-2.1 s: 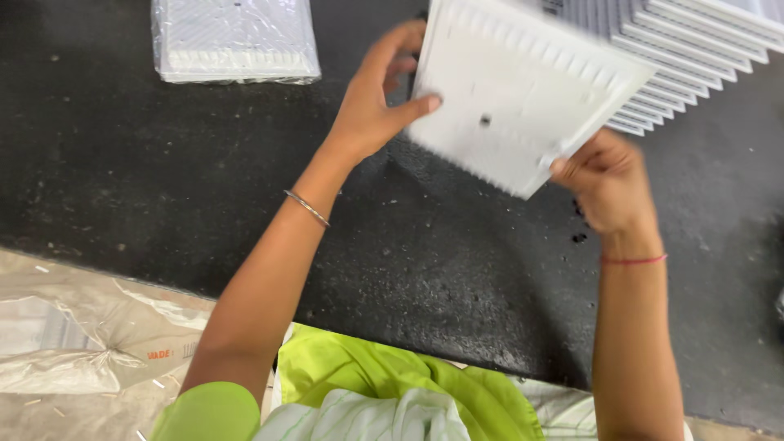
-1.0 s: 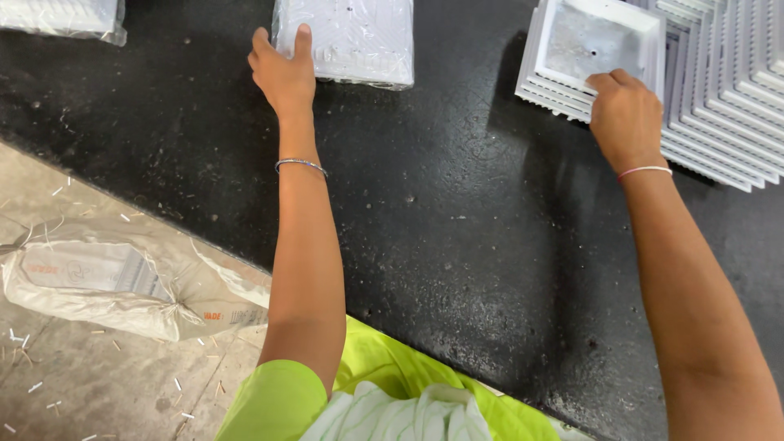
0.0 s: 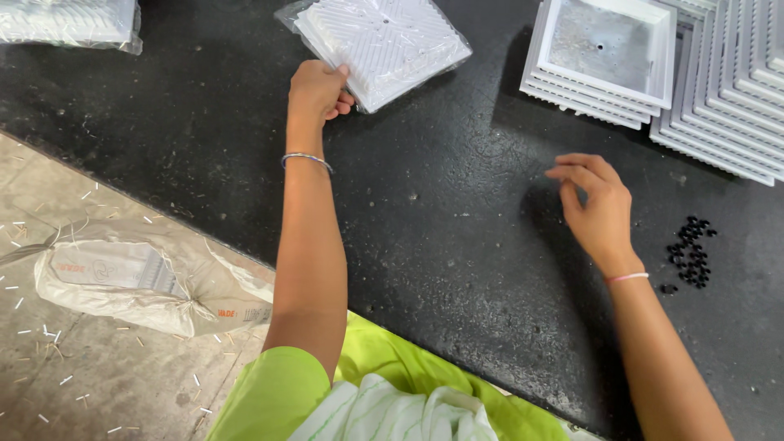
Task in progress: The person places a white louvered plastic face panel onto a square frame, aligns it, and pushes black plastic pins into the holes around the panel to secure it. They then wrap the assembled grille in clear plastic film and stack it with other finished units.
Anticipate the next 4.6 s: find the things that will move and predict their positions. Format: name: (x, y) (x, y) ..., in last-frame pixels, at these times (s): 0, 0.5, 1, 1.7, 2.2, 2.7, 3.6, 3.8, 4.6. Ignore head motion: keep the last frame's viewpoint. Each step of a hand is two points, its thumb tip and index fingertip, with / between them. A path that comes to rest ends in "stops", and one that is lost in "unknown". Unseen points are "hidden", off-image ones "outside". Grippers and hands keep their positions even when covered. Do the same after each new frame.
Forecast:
white square ribbed housing: (385, 37) (446, 72) (518, 163) (648, 171) outside outside outside outside outside
clear plastic bag: (377, 40) (442, 77) (514, 168) (646, 173) outside outside outside outside outside
left hand: (345, 65)/(345, 88) (454, 129)/(444, 140) (509, 75)/(490, 63) (601, 113)/(592, 91) outside outside outside outside outside
right hand: (566, 181)/(554, 172) (615, 196)/(603, 186) (619, 191)/(601, 177) (760, 199)/(746, 163) outside outside outside outside outside

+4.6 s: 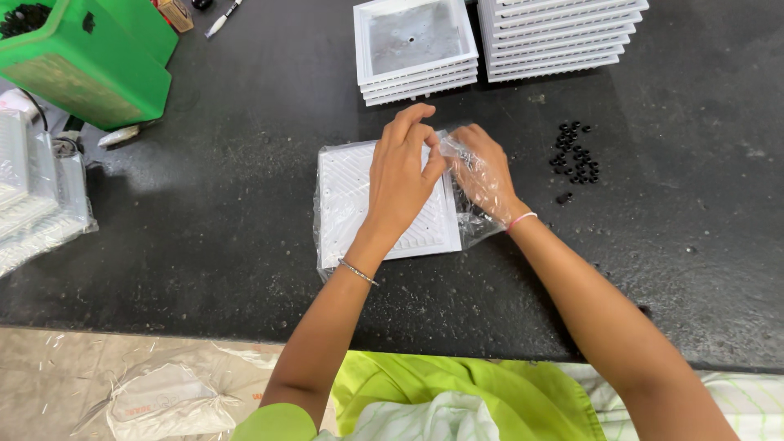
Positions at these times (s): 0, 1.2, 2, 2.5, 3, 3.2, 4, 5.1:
white square ribbed housing: (388, 198) (394, 200) (371, 189) (366, 191) (369, 192) (387, 177) (421, 168) (388, 159)
clear plastic bag: (408, 200) (421, 196) (397, 188) (393, 192) (387, 194) (324, 175) (301, 226) hidden
left hand: (437, 152)/(430, 145) (440, 159)/(434, 151) (320, 157)/(324, 163) (315, 166)/(317, 175) (302, 158)/(303, 164) (249, 148)/(251, 149) (336, 226)/(319, 162) (245, 298)/(242, 294)
right hand: (442, 156)/(453, 141) (510, 106)/(519, 98) (448, 181)/(445, 177) (448, 174)/(445, 176) (440, 174)/(436, 164) (452, 161)/(450, 156) (484, 148)/(479, 147) (447, 143)/(445, 142)

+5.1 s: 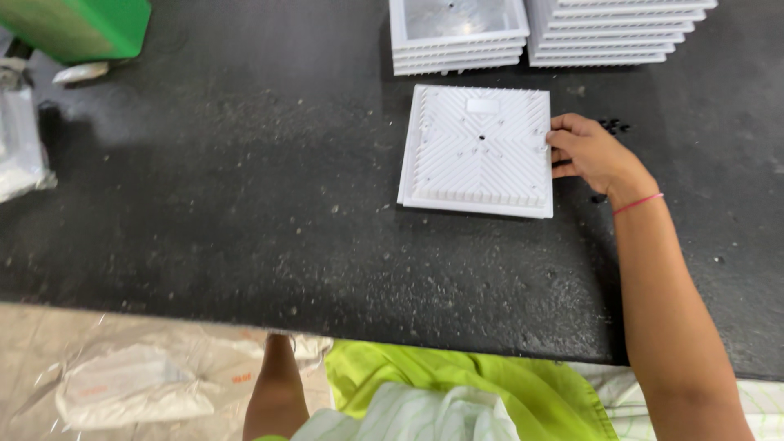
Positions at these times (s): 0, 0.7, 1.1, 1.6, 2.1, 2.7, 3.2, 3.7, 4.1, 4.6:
white square ribbed housing: (480, 146) (481, 139) (504, 145) (518, 157) (509, 144) (510, 152) stops
left hand: (278, 279)/(271, 274) (268, 267)/(256, 257) (292, 384)/(289, 384) (442, 130)/(438, 120) (441, 121)/(439, 116) (444, 141)/(432, 103) (443, 136)/(434, 105) (440, 135)/(428, 111) (439, 123)/(428, 111) (440, 117)/(427, 111)
right hand: (548, 136)/(539, 134) (547, 127)/(538, 131) (587, 133)/(573, 137) (603, 156)/(590, 150) (587, 155)/(582, 145) (666, 124)/(661, 114) (666, 131)/(669, 118) (665, 141)/(663, 127) (660, 148)/(663, 136) (674, 156)/(673, 139)

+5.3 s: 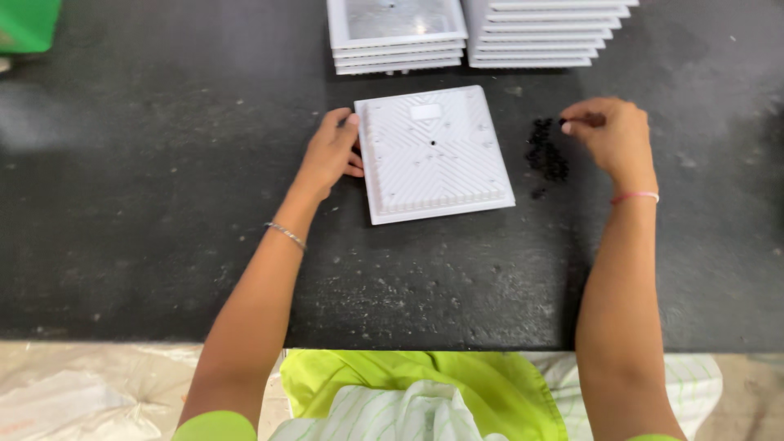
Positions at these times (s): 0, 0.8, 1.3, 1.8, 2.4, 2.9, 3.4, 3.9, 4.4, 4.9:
white square ribbed housing: (434, 151) (420, 147) (416, 148) (419, 146) (422, 142) (434, 144) (393, 139) (389, 143) (424, 158) (424, 130)
small black plastic pin: (562, 123) (419, 138) (416, 139) (418, 138) (423, 134) (433, 135) (393, 131) (390, 134) (426, 152) (421, 126)
left hand: (354, 119)/(351, 114) (343, 115)/(338, 110) (340, 118)/(336, 114) (340, 114)/(337, 112) (345, 107)/(341, 104) (358, 130)/(354, 125) (328, 123)/(329, 118) (322, 108)/(326, 114) (335, 126)/(346, 132) (348, 104)/(350, 90)
right hand: (564, 128)/(565, 111) (419, 143)/(411, 130) (416, 144)/(407, 132) (431, 140)/(415, 131) (457, 139)/(423, 135) (522, 106)/(511, 87) (476, 136)/(460, 129) (482, 137)/(468, 134) (492, 138)/(480, 141) (500, 133)/(482, 115)

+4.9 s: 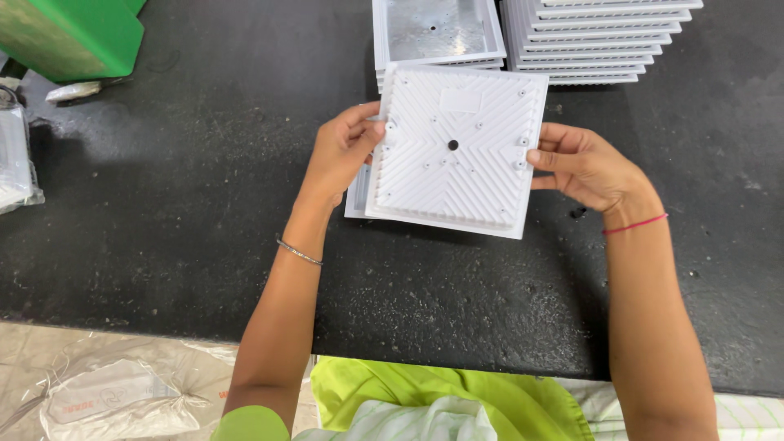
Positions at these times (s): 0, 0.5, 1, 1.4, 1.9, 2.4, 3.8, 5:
white square ribbed housing: (456, 148) (447, 112) (448, 100) (440, 77) (449, 104) (385, 106) (375, 10) (430, 42)
small black plastic pin: (453, 145) (443, 111) (442, 104) (434, 81) (442, 107) (373, 112) (354, 17) hidden
left hand: (384, 124)/(387, 110) (296, 81)/(378, 94) (371, 125)/(388, 111) (371, 124)/(377, 94) (352, 108)/(380, 99) (292, 99)/(340, 86) (101, 86)/(155, 48) (293, 128)/(291, 108)
right hand: (533, 153)/(515, 134) (533, 155)/(500, 142) (532, 130)/(524, 113) (533, 117)/(511, 116) (527, 120)/(504, 117) (478, 132)/(488, 110) (397, 51)/(387, 45) (508, 137)/(501, 122)

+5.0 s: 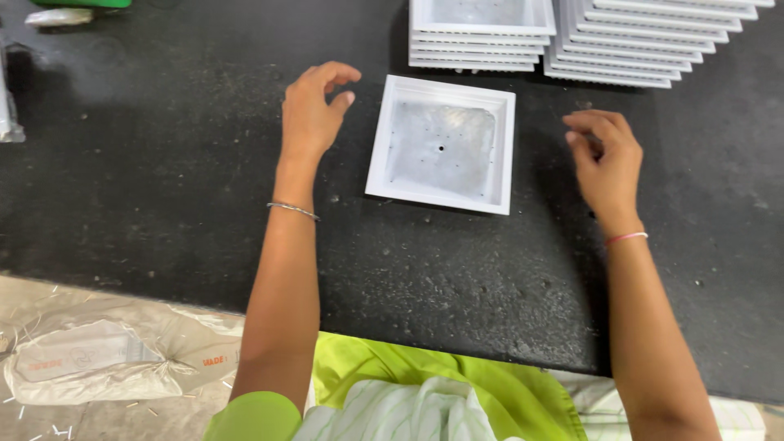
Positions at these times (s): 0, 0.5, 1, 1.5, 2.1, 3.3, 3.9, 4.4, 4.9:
white square ribbed housing: (442, 145) (476, 154) (494, 162) (492, 166) (493, 130) (473, 172) stops
left hand: (349, 97)/(351, 74) (414, 129)/(423, 115) (426, 163)/(451, 147) (435, 164)/(449, 164) (456, 125)/(456, 103) (458, 142)/(443, 138) stops
right hand: (573, 134)/(570, 119) (582, 149)/(571, 133) (580, 175)/(563, 154) (578, 175)/(562, 169) (592, 155)/(583, 141) (613, 157)/(601, 153) (656, 201)/(677, 173) (666, 163)/(676, 159) (629, 188)/(640, 184)

